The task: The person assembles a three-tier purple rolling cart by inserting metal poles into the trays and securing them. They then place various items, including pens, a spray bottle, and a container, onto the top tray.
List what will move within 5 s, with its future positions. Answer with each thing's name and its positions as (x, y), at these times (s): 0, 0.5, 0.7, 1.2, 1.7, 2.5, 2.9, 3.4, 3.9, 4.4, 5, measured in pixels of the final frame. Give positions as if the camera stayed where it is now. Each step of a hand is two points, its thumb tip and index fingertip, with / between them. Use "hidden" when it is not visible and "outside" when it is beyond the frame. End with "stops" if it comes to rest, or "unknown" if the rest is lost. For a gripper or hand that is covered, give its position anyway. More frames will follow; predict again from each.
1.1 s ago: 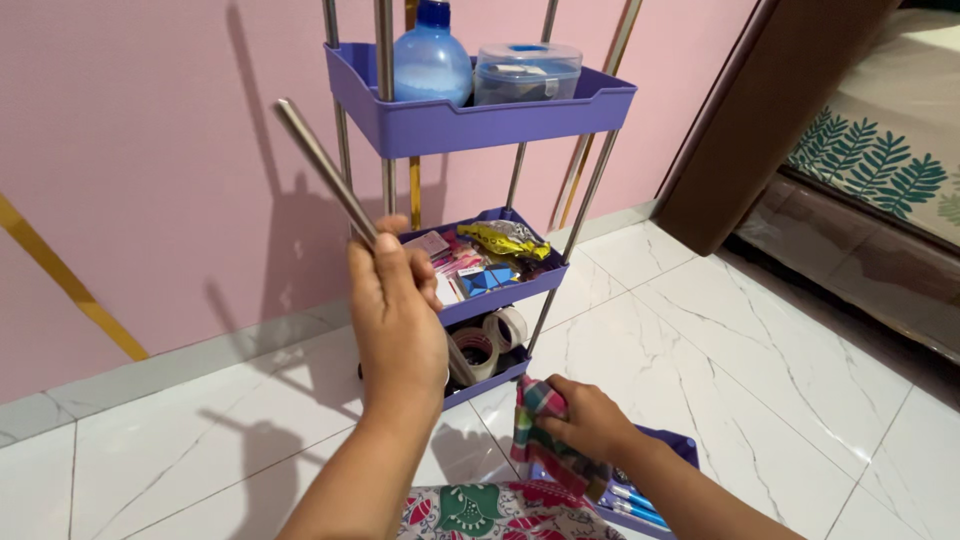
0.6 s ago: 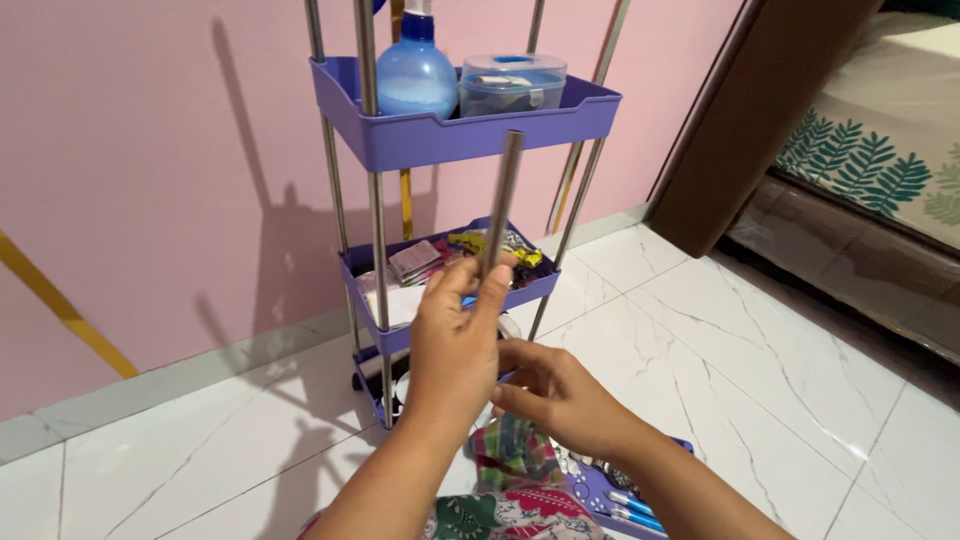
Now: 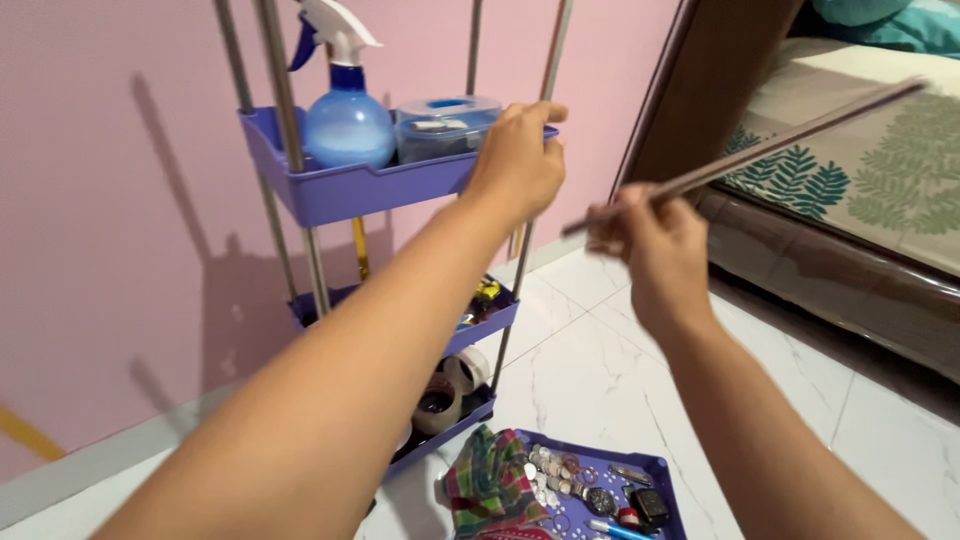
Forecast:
steel pole: (742, 158) (642, 47) (611, 53) (575, 17) (571, 15) (571, 25) (569, 39) (564, 91) hidden hidden hidden
pink and green plaid cloth: (487, 480) (487, 480) (487, 480) (487, 480) (487, 480) (487, 480) (487, 480) (487, 480) (495, 463) (495, 475) (544, 460)
left hand: (556, 145)/(556, 118) (524, 180)/(536, 130) (524, 183)/(535, 135) (528, 187)/(532, 138) (533, 190)/(534, 142) (533, 194)/(536, 141) (536, 208)/(539, 132) (495, 360)/(511, 309) (427, 490)/(430, 451) (424, 502)/(425, 463) (417, 515)/(418, 480)
right hand: (626, 192)/(617, 194) (578, 84)/(579, 87) (572, 81)/(577, 85) (550, 77)/(556, 82) (546, 92)/(551, 96) (540, 108)/(547, 111) (549, 133)/(549, 116) (514, 426)/(508, 398) (520, 488)/(533, 461) (508, 495)/(531, 477) (601, 466)/(596, 465)

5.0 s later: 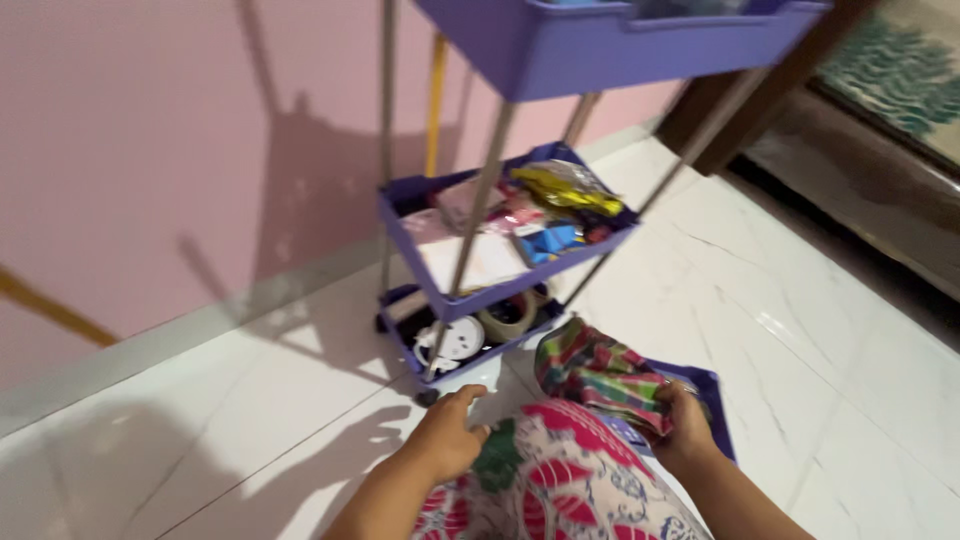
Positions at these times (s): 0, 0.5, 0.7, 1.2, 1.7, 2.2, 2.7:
pink and green plaid cloth: (603, 378) outside outside (658, 485) (660, 537) outside outside
purple tray with coins, watches and pens: (678, 405) (678, 405) (678, 405) (678, 405) (688, 449) (657, 498) (626, 514)
left hand: (485, 419)/(483, 382) (530, 404)/(533, 404) (543, 402)/(544, 401) (540, 403)/(524, 404) (567, 440)/(554, 430) (533, 484)/(517, 459) (529, 522)/(516, 506)
right hand: (663, 394)/(657, 392) outside (794, 525)/(778, 532) (668, 515)/(700, 499) (665, 533)/(696, 490) outside/(684, 521) (693, 532)/(696, 512)

